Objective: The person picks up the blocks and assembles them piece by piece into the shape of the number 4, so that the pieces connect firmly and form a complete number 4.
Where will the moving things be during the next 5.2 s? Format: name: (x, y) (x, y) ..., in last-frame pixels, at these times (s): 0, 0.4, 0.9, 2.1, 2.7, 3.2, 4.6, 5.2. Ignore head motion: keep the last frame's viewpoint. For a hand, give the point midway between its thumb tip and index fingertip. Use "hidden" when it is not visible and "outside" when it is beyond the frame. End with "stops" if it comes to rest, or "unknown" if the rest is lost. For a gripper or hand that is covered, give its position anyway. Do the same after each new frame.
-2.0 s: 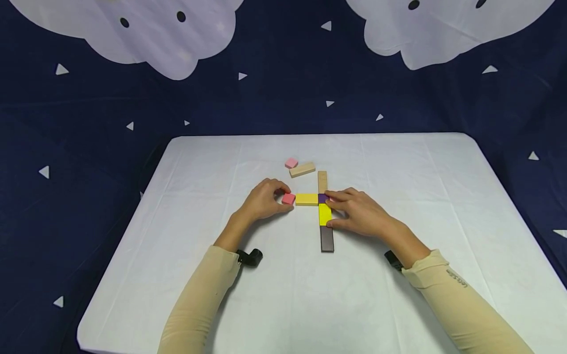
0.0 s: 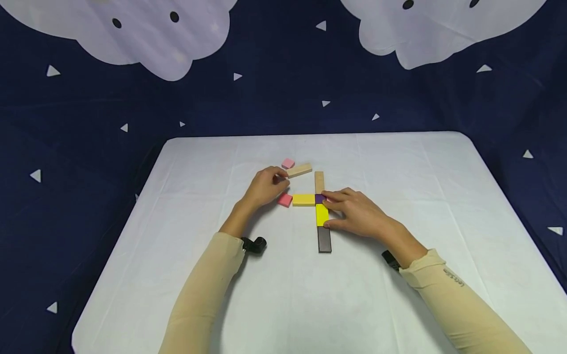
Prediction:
long natural wood block: (299, 170) (299, 170) (299, 170) (297, 173) (296, 177) (293, 180) stops

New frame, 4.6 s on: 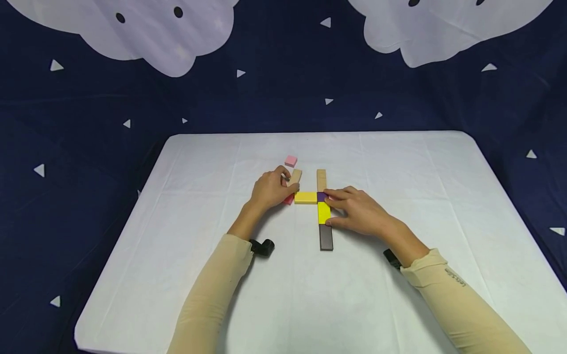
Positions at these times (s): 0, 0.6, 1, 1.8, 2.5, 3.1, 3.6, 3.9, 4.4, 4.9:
left hand: (293, 182) (291, 185) (292, 186) (291, 183) (291, 171) (292, 160) (290, 160) (291, 160) (291, 162) (295, 163)

